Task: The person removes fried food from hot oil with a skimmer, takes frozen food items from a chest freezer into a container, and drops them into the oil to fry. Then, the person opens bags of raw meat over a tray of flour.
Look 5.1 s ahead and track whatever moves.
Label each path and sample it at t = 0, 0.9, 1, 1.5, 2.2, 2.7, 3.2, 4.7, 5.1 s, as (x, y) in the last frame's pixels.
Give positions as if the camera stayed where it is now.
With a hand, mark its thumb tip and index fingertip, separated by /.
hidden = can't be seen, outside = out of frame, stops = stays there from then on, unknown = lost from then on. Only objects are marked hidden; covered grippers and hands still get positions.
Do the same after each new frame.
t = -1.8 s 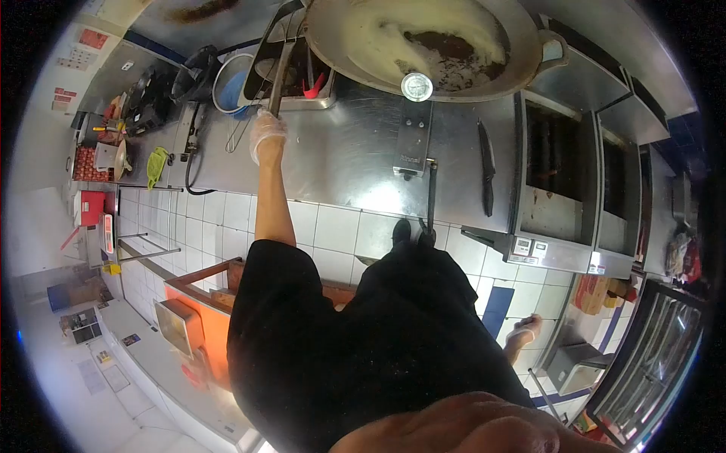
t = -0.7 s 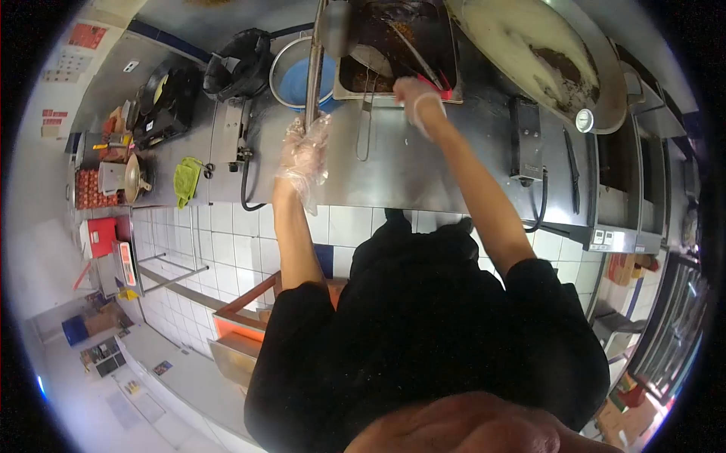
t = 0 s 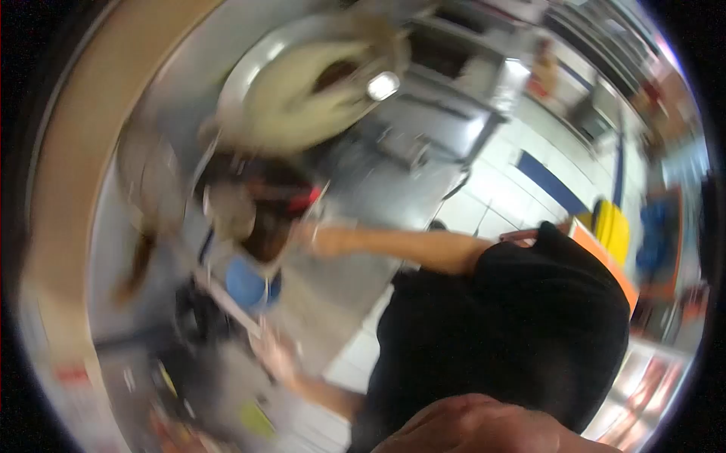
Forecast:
large long-handled mesh skimmer: (151, 179) (142, 85) (180, 49) (324, 58) (395, 48) (404, 51) (447, 46) (365, 0) (364, 7)
small wire-handled mesh strainer: (230, 211) (242, 204) (242, 205) (242, 213) (240, 209) (241, 204) (236, 203) (357, 73) (343, 79)
golden fried food pieces: hidden hidden hidden hidden (409, 48) (417, 55) (458, 52) (379, 5) (377, 11)
left hand: (266, 318)/(265, 316) (252, 290)/(255, 279) (260, 264)/(262, 253) (331, 177)/(338, 186) (345, 163)/(374, 161) (363, 210)/(344, 178) (426, 286)/(381, 186) (323, 104)/(347, 118) (325, 99)/(349, 112)
right hand: (307, 249)/(299, 239) (306, 233)/(307, 242) (307, 233)/(308, 243) (317, 247)/(323, 254) (314, 241)/(309, 241) (310, 219)/(306, 218) (301, 218)/(298, 218) (421, 138)/(406, 152) (412, 142)/(398, 157)

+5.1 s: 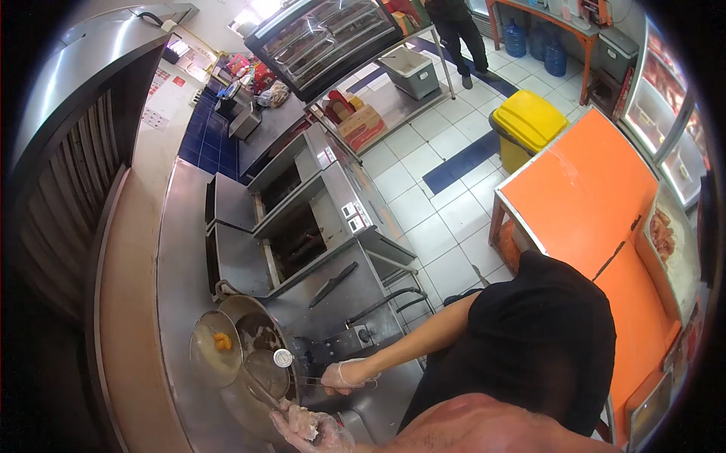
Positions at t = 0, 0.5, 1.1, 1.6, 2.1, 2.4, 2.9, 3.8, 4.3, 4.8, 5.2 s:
large long-handled mesh skimmer: (216, 349) (217, 352) (218, 350) (217, 350) (218, 352) (218, 353) (218, 351) (219, 352) (217, 350) (179, 369) (198, 365)
small wire-handled mesh strainer: (265, 374) (265, 376) (265, 377) (265, 377) (266, 380) (265, 381) (266, 381) (266, 381) (264, 382) (227, 377) (232, 329)
golden fried food pieces: (222, 341) (222, 344) (223, 342) (223, 341) (223, 345) (223, 345) (224, 344) (223, 345) (221, 343) (179, 371) (204, 354)
left hand: (268, 411)/(283, 407) (267, 412)/(282, 407) (266, 411)/(282, 404) (267, 411)/(280, 402) (267, 412)/(282, 403) (268, 413)/(281, 404) (271, 412)/(284, 409) (306, 407)/(302, 418) (302, 418)/(286, 411) (239, 446)/(240, 433) (252, 428)/(256, 411)
right hand: (325, 383)/(332, 393) (324, 381)/(336, 391) (328, 382)/(336, 391) (325, 380)/(338, 390) (325, 381)/(340, 392) (327, 383)/(339, 393) (329, 383)/(338, 392) (328, 382)/(339, 392) (342, 389)/(341, 389) (294, 361)/(288, 360) (269, 318)/(270, 315)

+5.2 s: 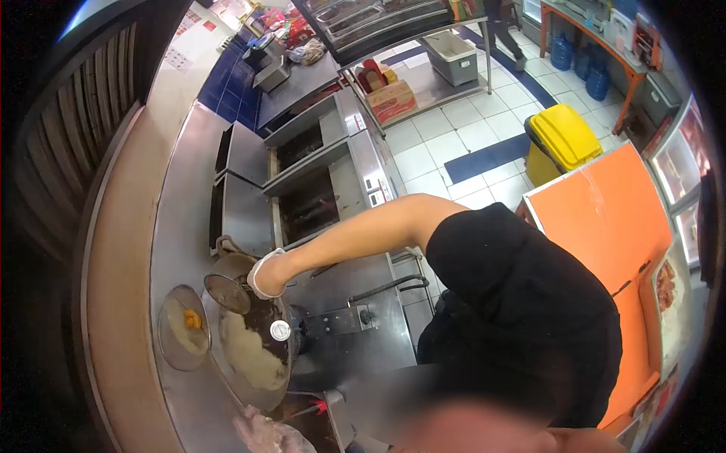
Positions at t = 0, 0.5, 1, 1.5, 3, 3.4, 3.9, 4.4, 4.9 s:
large long-handled mesh skimmer: (184, 328) (201, 346) (198, 354) (209, 366) (241, 335) (245, 341) (245, 329) stops
small wire-handled mesh strainer: (227, 293) (201, 291) (224, 309) (236, 368) hidden outside outside (300, 448) hidden
golden fried food pieces: (192, 320) (191, 351) (183, 359) (187, 371) (219, 380) hidden hidden hidden hidden
left hand: (236, 410)/(243, 392) (243, 427)/(248, 421) (241, 429)/(243, 421) (238, 428)/(240, 418) (270, 412)/(276, 405) (280, 423)/(295, 407) (350, 431)/(366, 416) (405, 339)/(421, 327) (419, 182)/(435, 186)
right hand: (270, 288)/(272, 283) (242, 268)/(243, 265) (261, 271)/(259, 271) (257, 326)/(258, 318) (219, 311)/(230, 312) (250, 437)/(252, 433) (326, 446)/(327, 439) (353, 376)/(361, 372) (507, 158)/(500, 158)

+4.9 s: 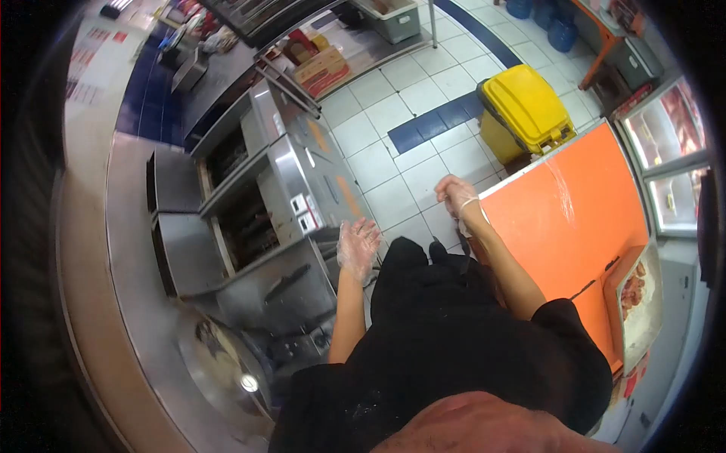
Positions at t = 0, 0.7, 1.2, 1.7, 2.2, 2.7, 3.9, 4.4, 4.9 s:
left hand: (345, 221)/(364, 220) (359, 3)/(367, 12) (399, 15)/(398, 23) outside (599, 40)/(594, 40) (670, 162)/(666, 160) unknown
right hand: (447, 188)/(438, 190) (462, 167)/(459, 167) (501, 83)/(500, 85) (487, 51)/(486, 50) (608, 107)/(606, 104) (642, 197)/(640, 197) (630, 386)/(630, 384) outside outside

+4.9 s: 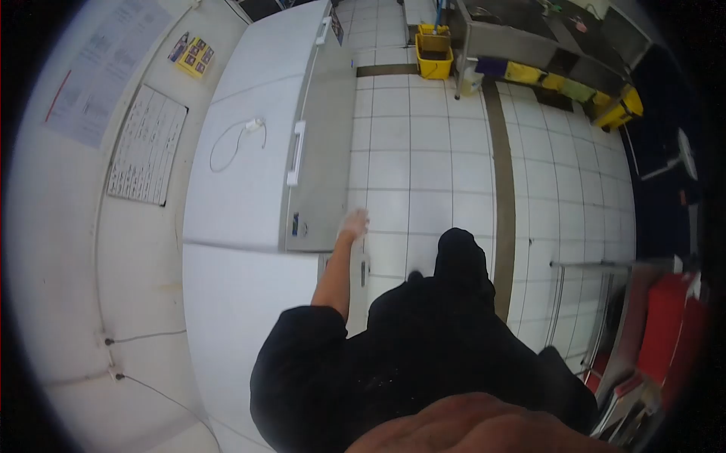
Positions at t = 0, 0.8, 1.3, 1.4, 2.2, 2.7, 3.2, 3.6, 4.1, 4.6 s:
white chest freezer lid: (276, 45) (276, 45) (286, 36) (288, 34) hidden hidden hidden (230, 26) stops
yellow and red frozen food bag: hidden hidden hidden hidden (261, 70) (261, 70) (261, 70) (261, 70) (268, 69) (286, 66)
clear plastic bag with white label: hidden hidden hidden hidden hidden (240, 73) (237, 75) (244, 77) (254, 67) (269, 66)
left hand: (367, 223)/(366, 218) (337, 37)/(330, 38) (329, 32)/(326, 37) (327, 32)/(325, 37) unknown
right hand: (502, 311)/(500, 318) (455, 9)/(455, 14) (438, 21)/(439, 23) (428, 10)/(429, 11) unknown

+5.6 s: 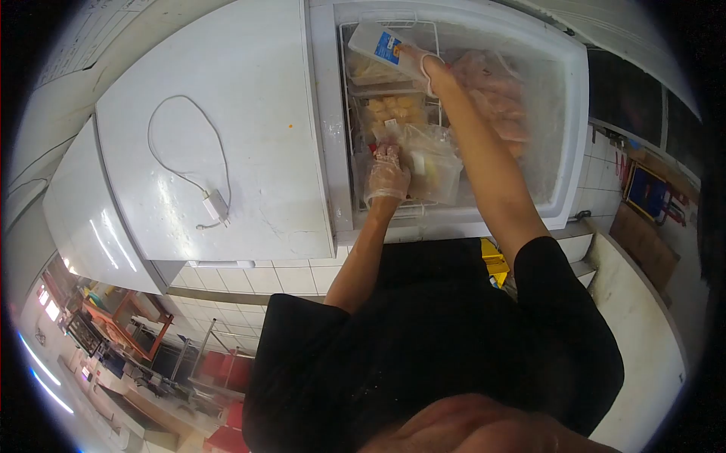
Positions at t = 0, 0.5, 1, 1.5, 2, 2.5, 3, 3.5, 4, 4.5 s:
yellow and red frozen food bag: (415, 166) (422, 169) (423, 184) (409, 176) (409, 176) (425, 186) (427, 170) (422, 165) (418, 165) (416, 150)
clear plastic bag with white label: (422, 156) (425, 157) (401, 169) (402, 132) (402, 132) (405, 166) (404, 171) (397, 172) (396, 170) (414, 162)
clear container lid with blue label: (387, 48) (415, 89) (276, 150) (253, 204) stops
clear container of pale frozen food: (380, 68) (405, 53) (249, 124) (198, 160) stops
left hand: (402, 164)/(397, 149) (400, 163)/(394, 146) (392, 182)/(382, 170) (339, 219)/(321, 207) (341, 196)/(322, 191) (431, 210)/(407, 168) (403, 201)/(398, 179) (408, 199)/(397, 184) (398, 190)/(384, 172) (395, 180)/(398, 163)
right hand: (398, 46)/(406, 57) (433, 76)/(436, 76) (275, 134)/(290, 118) (290, 127)/(296, 114) (401, 83)/(404, 77) (408, 148)/(409, 141) (404, 136)/(407, 133) (403, 138)/(409, 122) (410, 128)/(404, 109) (443, 178)/(443, 181)

